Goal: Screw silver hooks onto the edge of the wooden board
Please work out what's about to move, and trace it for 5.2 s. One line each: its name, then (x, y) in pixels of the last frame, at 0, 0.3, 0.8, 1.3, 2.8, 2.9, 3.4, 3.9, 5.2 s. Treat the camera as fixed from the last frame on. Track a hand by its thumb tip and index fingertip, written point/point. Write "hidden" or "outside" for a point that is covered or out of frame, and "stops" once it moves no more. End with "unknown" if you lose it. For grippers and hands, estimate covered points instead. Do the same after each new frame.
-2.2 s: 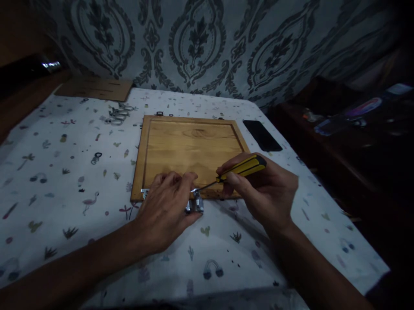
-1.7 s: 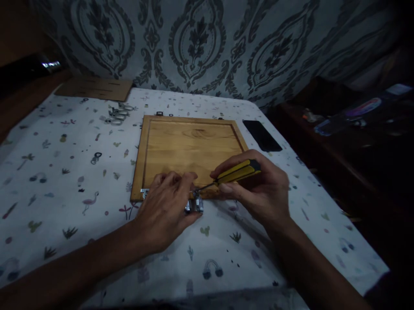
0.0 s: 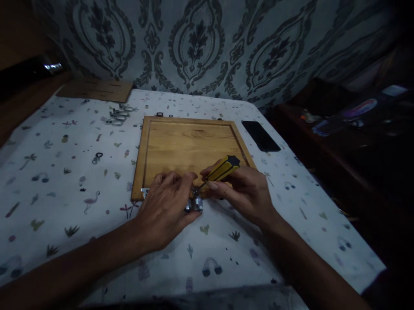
yellow and black screwdriver: (217, 173) (217, 172) (223, 165) (223, 164) (225, 169) (225, 169) (225, 168) (230, 173) (222, 164)
left hand: (195, 209)/(197, 182) (196, 209)/(199, 177) (239, 170)/(242, 161) (233, 166)/(238, 159) (233, 171)/(239, 163) (235, 171)/(239, 163) (233, 168)/(241, 160) (242, 179)/(240, 168) (232, 167)/(235, 159)
right hand: (205, 181)/(200, 177) (205, 182)/(201, 179) (209, 179)/(210, 182) (194, 209)/(206, 208) (198, 208)/(201, 214) stops

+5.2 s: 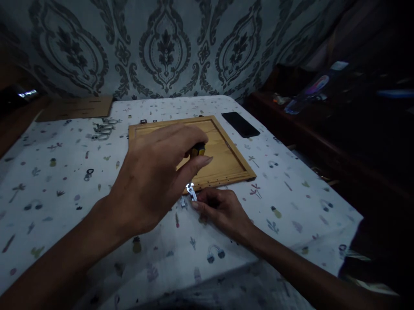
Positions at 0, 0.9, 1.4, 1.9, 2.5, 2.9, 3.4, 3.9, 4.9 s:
left hand: (207, 156)/(207, 149) (203, 158)/(206, 153) (202, 155)/(204, 151) (202, 158)/(208, 149) (206, 160)/(207, 154) (201, 156)/(207, 158) (205, 158)/(206, 158) (198, 157)/(214, 149) (205, 162)/(210, 155)

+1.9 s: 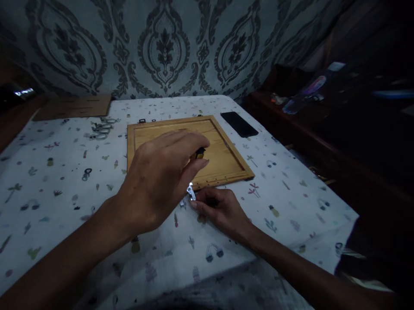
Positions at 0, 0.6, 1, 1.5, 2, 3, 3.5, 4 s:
left hand: (201, 158)/(207, 148) (204, 159)/(206, 154) (200, 156)/(206, 158) (204, 157)/(205, 157) (197, 157)/(213, 149) (204, 161)/(209, 155) (205, 161)/(208, 160) (202, 161)/(211, 162)

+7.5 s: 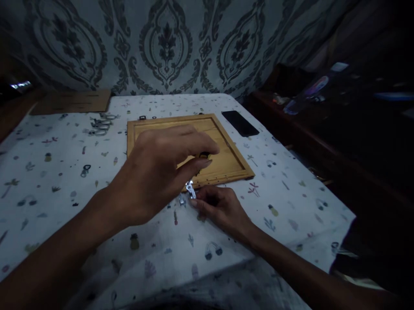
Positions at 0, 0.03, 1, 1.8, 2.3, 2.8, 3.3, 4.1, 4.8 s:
yellow and black screwdriver: (202, 158) (203, 158) (203, 159) (203, 162) (206, 161) (197, 153) (198, 154) (212, 163) (212, 159)
left hand: (208, 158)/(219, 155) (208, 157)/(219, 154) (209, 158)/(214, 156) (213, 162)/(219, 159) (208, 162)/(223, 157) (204, 150)/(211, 150) (204, 151)/(212, 153) (217, 157)/(228, 158) (214, 158)/(229, 152)

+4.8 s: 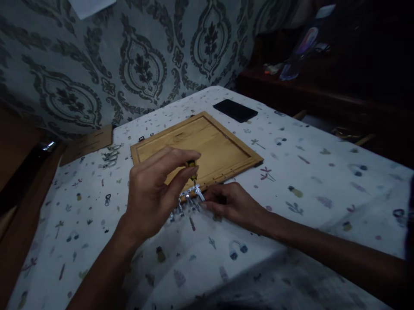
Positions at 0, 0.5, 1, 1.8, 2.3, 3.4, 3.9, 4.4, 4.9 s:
yellow and black screwdriver: (192, 169) (189, 168) (184, 168) (187, 169) (188, 171) hidden (192, 171) (190, 172) (185, 168)
left hand: (195, 166)/(204, 158) (195, 165)/(201, 159) (188, 163)/(195, 152) (195, 166)/(201, 160) (194, 167)/(198, 162) (190, 166)/(198, 163) (198, 171)/(203, 162) (195, 169)/(200, 162) (190, 165)/(195, 158)

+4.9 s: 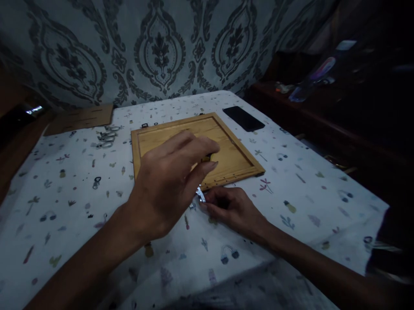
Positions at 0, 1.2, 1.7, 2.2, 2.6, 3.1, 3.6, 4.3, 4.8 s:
yellow and black screwdriver: (204, 162) (200, 161) (205, 161) (204, 163) (206, 163) (205, 161) (199, 152) (204, 162) (204, 163)
left hand: (210, 159)/(220, 153) (208, 156)/(203, 158) (204, 159)/(214, 156) (213, 161)/(217, 157) (213, 162)/(222, 153) (209, 162)/(221, 154) (206, 148)/(208, 135) (212, 160)/(210, 151) (214, 162)/(209, 155)

